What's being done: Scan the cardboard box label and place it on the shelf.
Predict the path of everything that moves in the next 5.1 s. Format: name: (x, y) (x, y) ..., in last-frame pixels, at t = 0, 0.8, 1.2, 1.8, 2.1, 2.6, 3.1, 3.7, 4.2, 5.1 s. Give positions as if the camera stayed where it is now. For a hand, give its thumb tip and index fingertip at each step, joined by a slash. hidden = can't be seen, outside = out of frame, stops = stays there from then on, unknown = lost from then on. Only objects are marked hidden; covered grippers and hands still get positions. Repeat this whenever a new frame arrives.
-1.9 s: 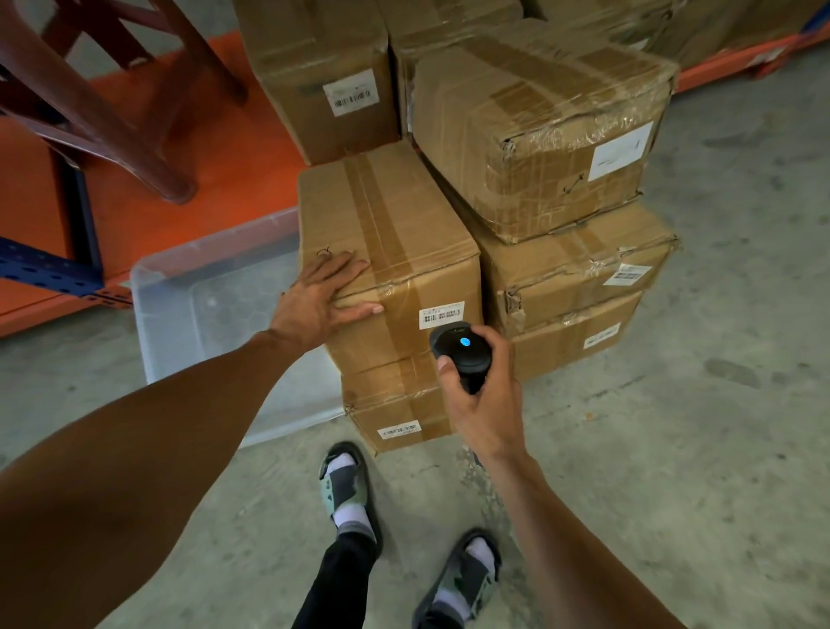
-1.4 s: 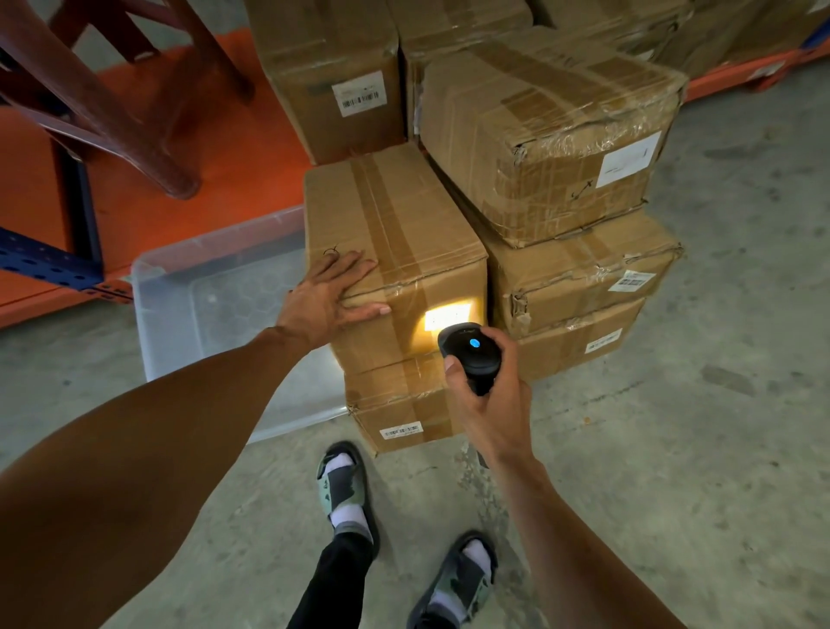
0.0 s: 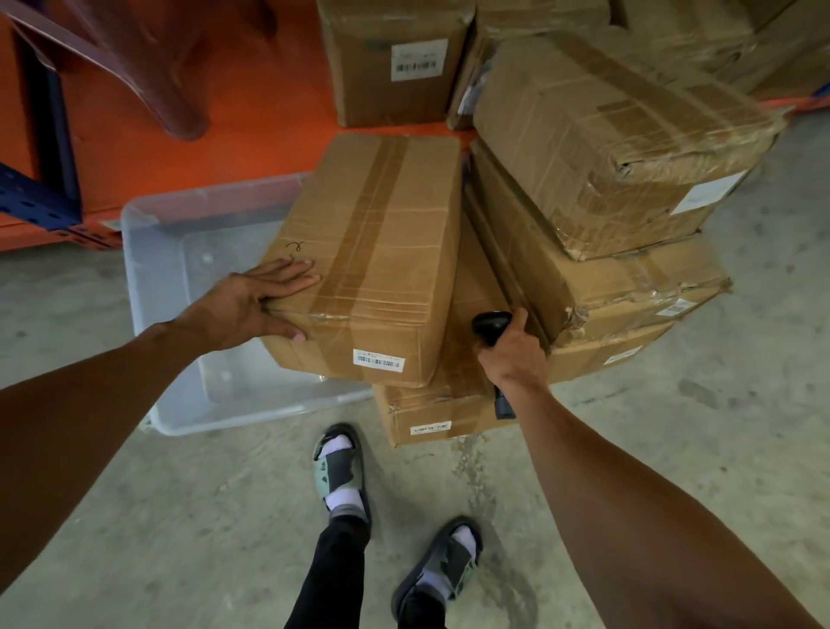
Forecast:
black handheld barcode scanner: (495, 348) (503, 364) stops
taped cardboard box with corner handwriting: (373, 259) (362, 252) (365, 249) (493, 72) hidden hidden hidden hidden hidden hidden
left hand: (297, 341)/(315, 275) (305, 288)/(287, 251) (322, 275)/(295, 243) unknown
right hand: (477, 347)/(515, 315) (383, 294)/(423, 261) (415, 278)/(437, 246) outside unknown

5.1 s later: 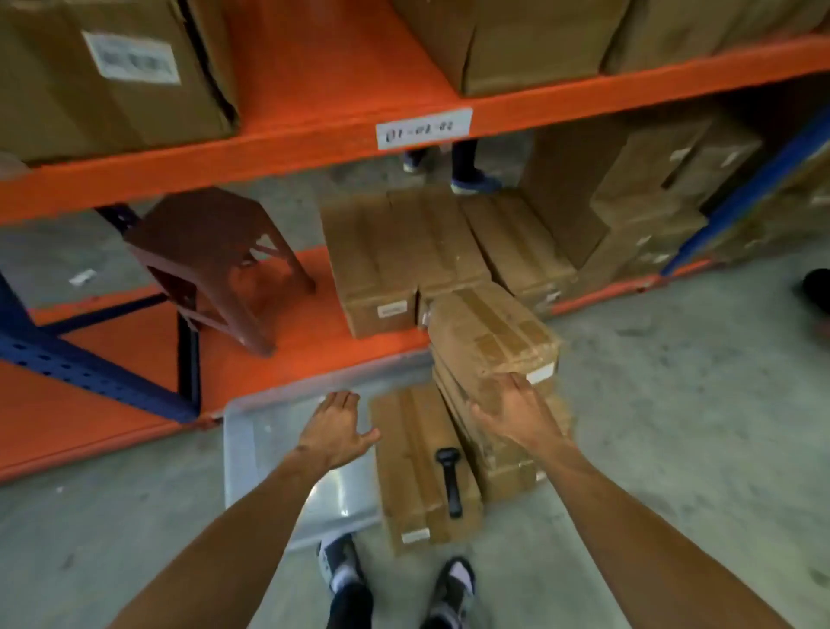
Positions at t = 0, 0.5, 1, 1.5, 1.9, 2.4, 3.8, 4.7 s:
black handheld barcode scanner: (450, 480) (450, 480) (448, 467) (456, 461) (438, 446) (423, 443) (405, 413) (491, 356)
taped cardboard box with barcode on left: (421, 464) (421, 464) (421, 464) (412, 446) (407, 412) (403, 397) (389, 398) (404, 393)
left hand: (380, 425)/(353, 400) (413, 494)/(394, 470) (414, 513)/(410, 487) (401, 465)/(398, 452) (383, 387)/(378, 382) (381, 434)/(376, 370) (373, 435)/(368, 369) (378, 428)/(371, 365)
right hand: (467, 401)/(493, 376) (443, 474)/(463, 450) (441, 476)/(457, 446) (447, 471)/(463, 439) (428, 453)/(445, 423) (411, 450)/(423, 425) (396, 422)/(406, 397) (471, 342)/(493, 327)

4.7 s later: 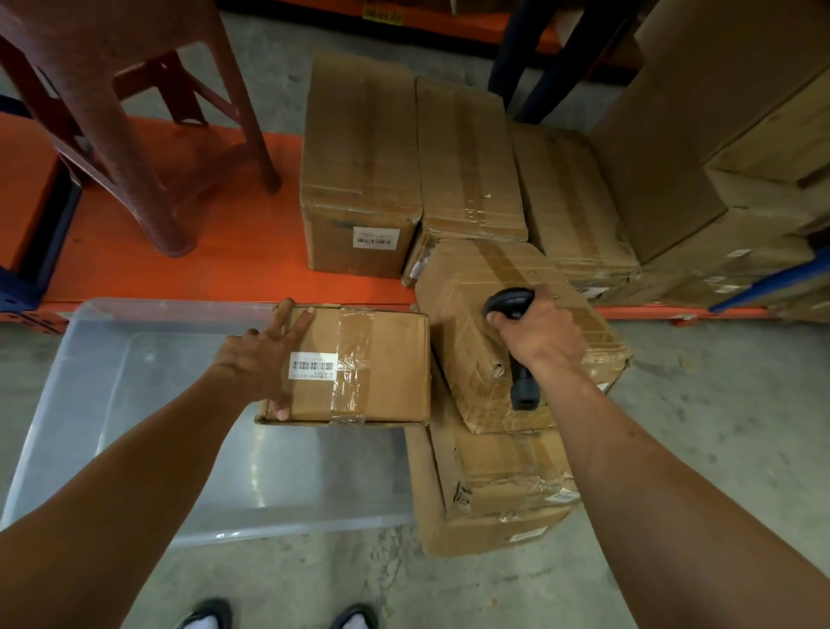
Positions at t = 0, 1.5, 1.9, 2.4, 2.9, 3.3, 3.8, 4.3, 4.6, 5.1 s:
taped cardboard box with barcode on left: (350, 364) (344, 439) (339, 463) (300, 459) (109, 493) hidden hidden hidden hidden hidden
left hand: (290, 410)/(311, 301) (300, 406)/(273, 390) (303, 472)/(287, 445) (236, 449)/(230, 418) unknown
right hand: (492, 310)/(534, 299) (388, 410)/(415, 399) (375, 484)/(406, 453) (357, 473)/(383, 438) unknown

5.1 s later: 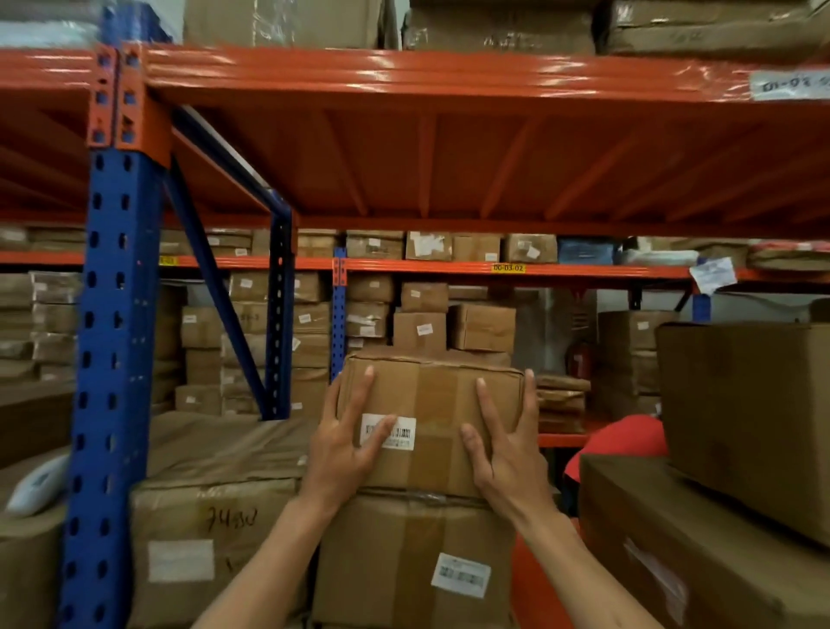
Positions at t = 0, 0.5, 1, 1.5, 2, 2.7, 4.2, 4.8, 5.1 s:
left hand: (392, 417)/(367, 363) (378, 496)/(351, 447) outside outside outside outside outside outside outside
right hand: (466, 426)/(483, 376) (469, 505)/(492, 450) outside outside outside outside unknown

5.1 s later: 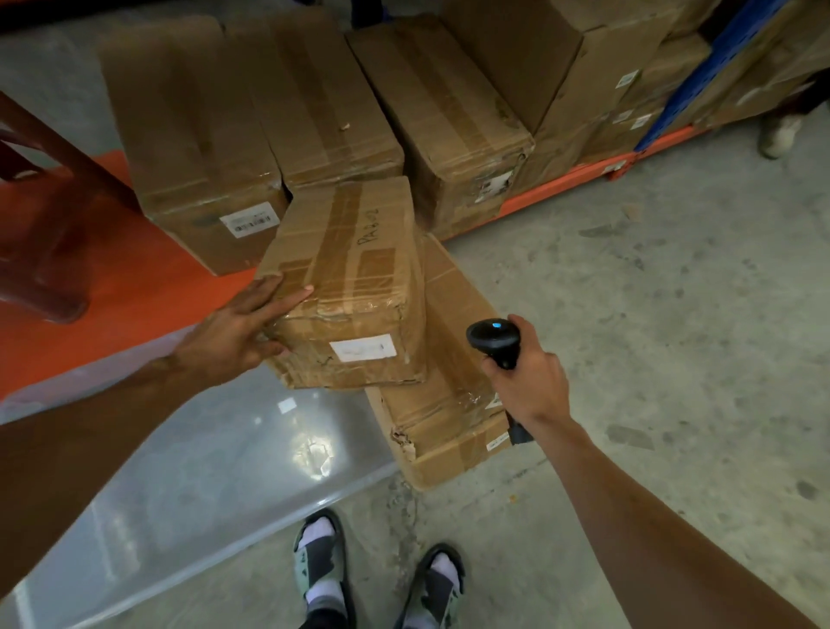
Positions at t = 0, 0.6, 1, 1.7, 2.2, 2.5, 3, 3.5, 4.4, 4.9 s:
black handheld barcode scanner: (501, 353) (459, 339) (473, 358) stops
worn, heavily taped cardboard box: (348, 285) (356, 286) (354, 292) (354, 290) (316, 266) (286, 178) hidden hidden hidden hidden
left hand: (285, 353)/(302, 281) (286, 354)/(296, 282) (295, 300)/(282, 268) (280, 298)/(267, 278) (180, 250)/(163, 222) unknown
right hand: (489, 357)/(511, 316) (439, 328)/(480, 288) (356, 274)/(390, 245) (353, 287)/(382, 255) (336, 248)/(365, 205) unknown

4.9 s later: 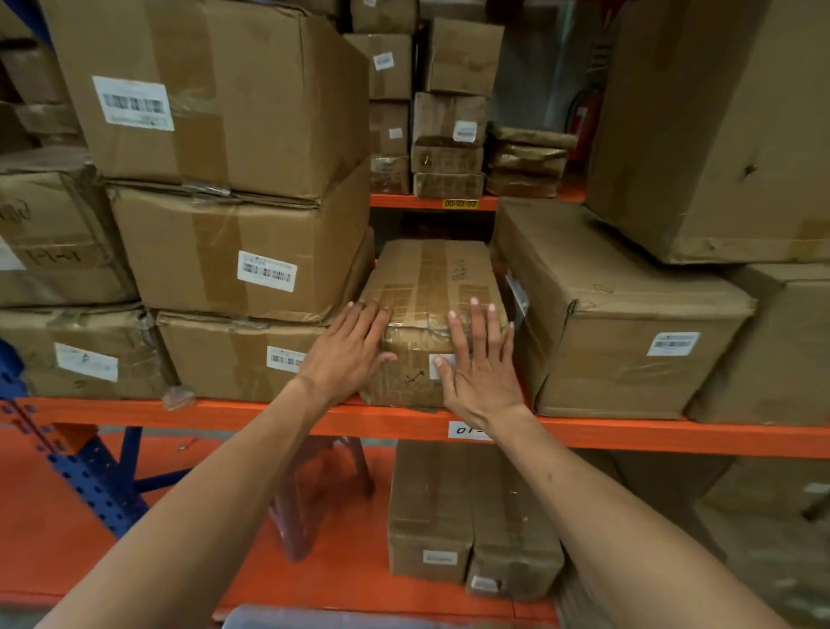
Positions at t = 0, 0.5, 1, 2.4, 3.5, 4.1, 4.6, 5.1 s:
worn, heavily taped cardboard box: (428, 322) (430, 317) (415, 351) hidden hidden hidden hidden hidden
left hand: (392, 352)/(378, 310) (397, 384)/(378, 330) outside outside outside outside outside outside
right hand: (441, 360)/(459, 310) (438, 372)/(464, 326) outside outside outside outside outside outside

